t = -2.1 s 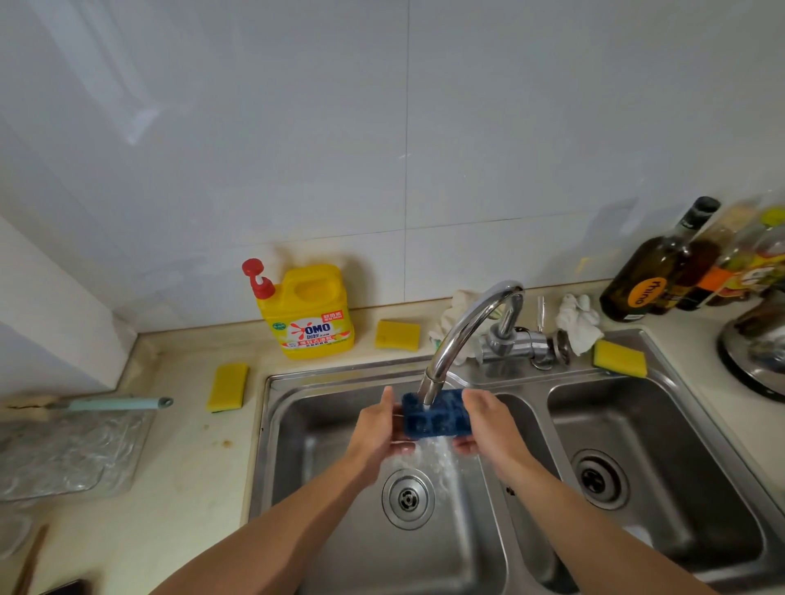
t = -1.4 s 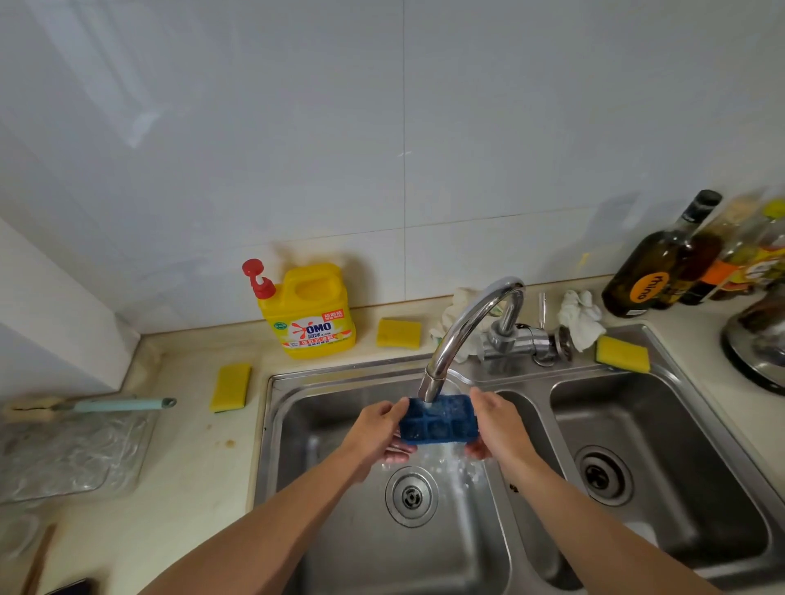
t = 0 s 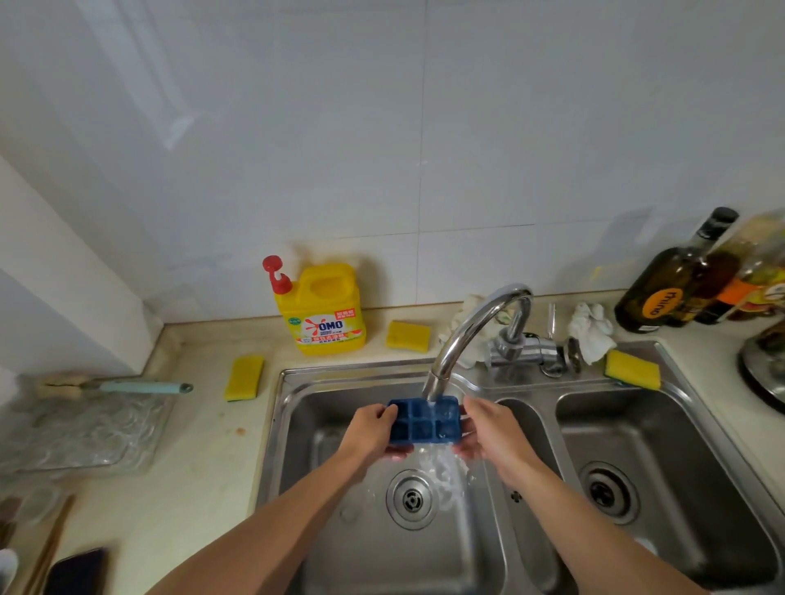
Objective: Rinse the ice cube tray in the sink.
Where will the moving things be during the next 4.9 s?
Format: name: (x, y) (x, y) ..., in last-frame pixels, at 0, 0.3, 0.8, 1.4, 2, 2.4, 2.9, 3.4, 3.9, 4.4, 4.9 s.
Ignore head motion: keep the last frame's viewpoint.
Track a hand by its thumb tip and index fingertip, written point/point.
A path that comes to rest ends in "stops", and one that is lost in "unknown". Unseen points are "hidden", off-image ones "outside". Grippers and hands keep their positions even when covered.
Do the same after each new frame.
blue ice cube tray: (424, 421) (458, 418) (449, 439) (460, 441) (457, 442) (482, 438) (715, 391) (750, 470) (747, 467) (669, 461) (647, 473)
left hand: (392, 407)/(401, 419) (432, 405)/(441, 416) (420, 431)/(436, 435) (428, 422)/(432, 433) (418, 449)/(425, 457) (417, 453)/(420, 462) (526, 465)/(529, 480) (661, 482)/(646, 449) (740, 493)/(741, 437) (695, 494)/(666, 437) (669, 502)/(644, 451)
right hand: (465, 403)/(453, 414) (539, 372)/(538, 375) (532, 310)/(535, 311) (486, 415)/(478, 437) (468, 444)/(473, 440) (492, 467)/(495, 433) (741, 441)/(748, 395) (779, 489)/(771, 468) outside outside outside

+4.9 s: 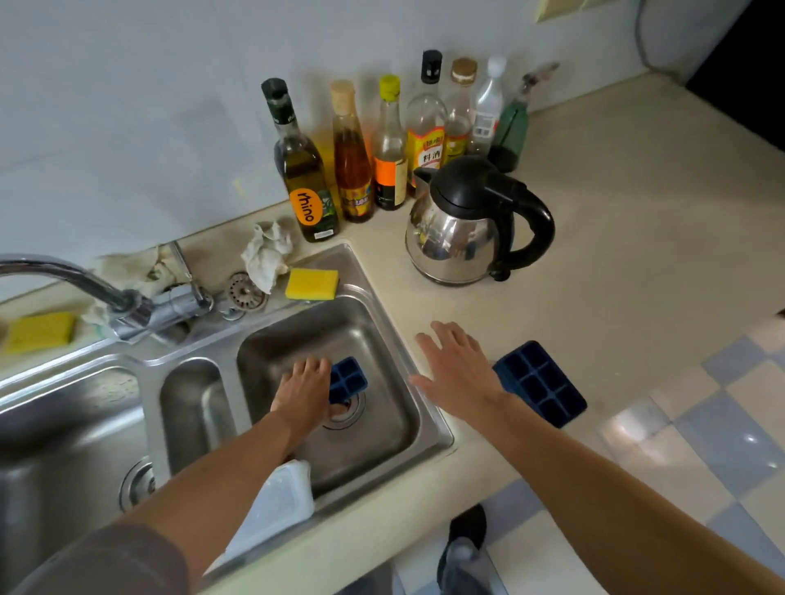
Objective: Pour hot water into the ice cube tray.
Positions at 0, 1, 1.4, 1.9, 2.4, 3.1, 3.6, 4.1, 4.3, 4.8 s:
blue ice cube tray: (340, 382) (345, 402) (343, 398) stops
steel kettle with black handle: (465, 222) (465, 222) (465, 222) (465, 222) (459, 229) (433, 272) (403, 364) (395, 414) (390, 418) (388, 419)
left hand: (345, 406)/(328, 364) (345, 422)/(332, 379) (351, 403)/(334, 367) (382, 343)/(376, 344) (369, 385)/(369, 392) (346, 386)/(352, 394) (324, 395)/(329, 381) (328, 463)/(347, 455) (324, 471)/(341, 460) (320, 473)/(340, 463)
right hand: (411, 371)/(419, 332) (389, 375)/(411, 332) (394, 381)/(409, 332) (544, 196)/(554, 203) (533, 179)/(522, 234) (481, 254)/(466, 298) (466, 358)/(455, 413) (450, 430)/(447, 491) (438, 435)/(438, 493) (421, 433)/(423, 492)

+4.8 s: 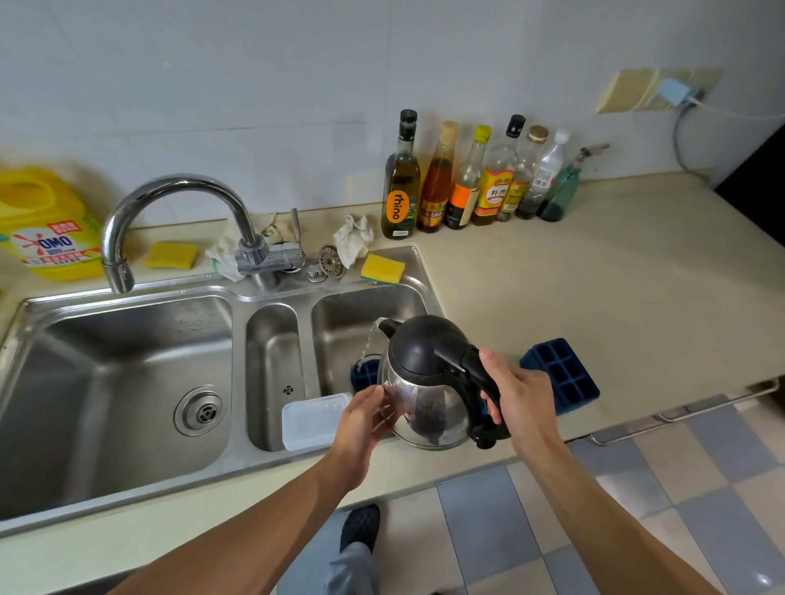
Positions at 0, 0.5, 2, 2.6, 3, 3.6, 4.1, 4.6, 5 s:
steel kettle with black handle: (429, 380) (434, 384) (459, 383) (459, 382) (454, 379) (450, 376) (447, 368) (470, 310) (481, 271)
left hand: (380, 393)/(394, 392) (384, 396)/(394, 394) (406, 387)/(412, 388) (407, 387)/(413, 388) (403, 387)/(409, 387) (399, 387)/(407, 388) (397, 378)/(405, 380) (423, 306)/(428, 310) (441, 262)/(445, 263)
right hand: (482, 350)/(476, 391) (488, 355)/(481, 394) (519, 353)/(513, 397) (519, 351)/(513, 394) (513, 349)/(509, 391) (505, 342)/(504, 387) (503, 331)/(503, 373) (531, 278)/(513, 319) (533, 251)/(514, 278)

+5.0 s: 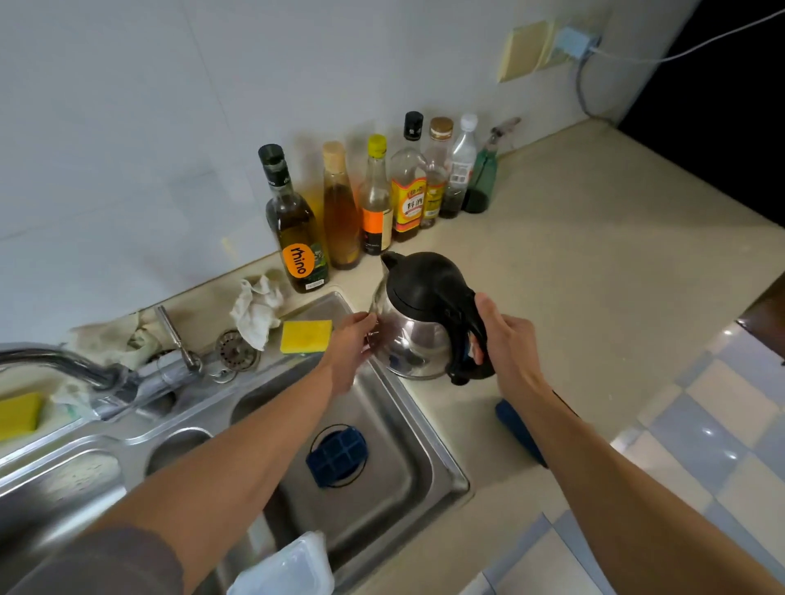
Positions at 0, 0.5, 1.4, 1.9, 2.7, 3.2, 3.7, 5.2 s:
blue ice cube tray: (337, 456) (337, 456) (337, 456) (337, 456) (337, 456) (338, 456) (338, 454) (342, 441)
steel kettle with black handle: (423, 317) (431, 293) stops
translucent plastic tray lid: (286, 570) (286, 570) (287, 570) (292, 516) (341, 453) (341, 454) (342, 455) (341, 430)
left hand: (373, 320)/(379, 318) (370, 318)/(368, 317) outside (249, 565)/(247, 543) (314, 465)/(305, 461) (310, 464)/(308, 462) (311, 462)/(313, 463) (299, 409)/(299, 426)
right hand: (480, 296)/(468, 339) (491, 278)/(495, 289) (327, 585)/(352, 585) (327, 513)/(344, 524) (361, 444)/(368, 452) (363, 437)/(367, 445) (365, 441)/(364, 451) (360, 400)/(390, 436)

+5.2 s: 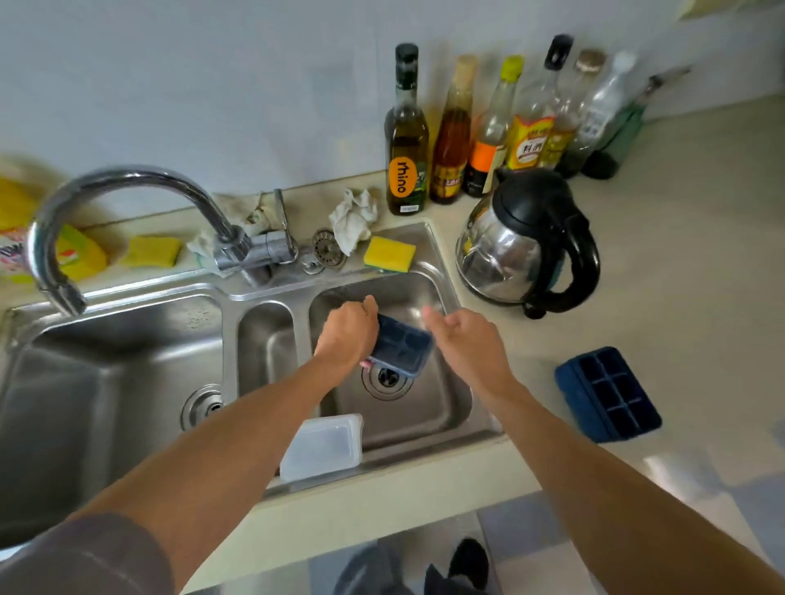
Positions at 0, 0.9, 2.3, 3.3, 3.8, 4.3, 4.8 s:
blue ice cube tray: (397, 346) (407, 218) (418, 141) (428, 212) (696, 243) (641, 342) (649, 340)
translucent plastic tray lid: (397, 343) (409, 216) (413, 130) (428, 209) (694, 240) (641, 338) (650, 337)
left hand: (369, 304)/(364, 321) (367, 130)/(361, 173) (431, 23)/(386, 74) (410, 154)/(420, 198) (647, 249)/(621, 276) (580, 369)/(557, 363) (588, 368)/(595, 356)
right hand: (425, 305)/(444, 348) (442, 163)/(412, 224) outside/(454, 56) (449, 236)/(444, 252) (735, 274)/(733, 275) (683, 358)/(676, 361) (659, 381)/(657, 380)

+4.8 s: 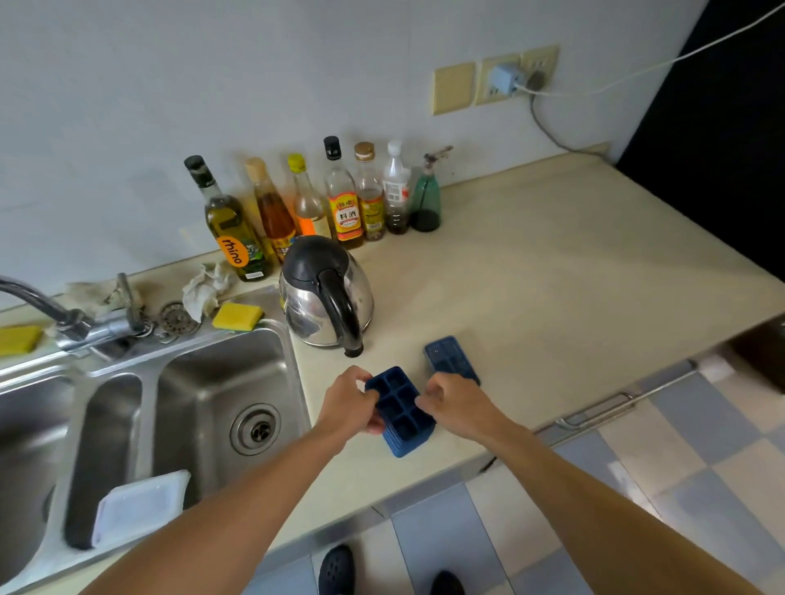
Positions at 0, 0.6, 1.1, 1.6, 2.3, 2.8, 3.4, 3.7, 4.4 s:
blue ice cube tray: (400, 404) (401, 411) (345, 393) (326, 384) (393, 394) (258, 379) (237, 414) (246, 418) (195, 411)
left hand: (367, 396)/(374, 384) (371, 397)/(377, 393) (317, 388)/(316, 398) (300, 380)/(298, 382) (360, 381)/(359, 381) (235, 387)/(241, 388) (216, 423)/(224, 423) (223, 426)/(232, 426) (208, 389)/(218, 393)
right hand: (419, 398)/(426, 398) (439, 408)/(432, 411) (367, 367)/(360, 362) (356, 364)/(346, 367) (433, 385)/(433, 390) (284, 362)/(282, 355) (262, 406)/(258, 399) (273, 413)/(265, 414) (245, 336)/(238, 341)

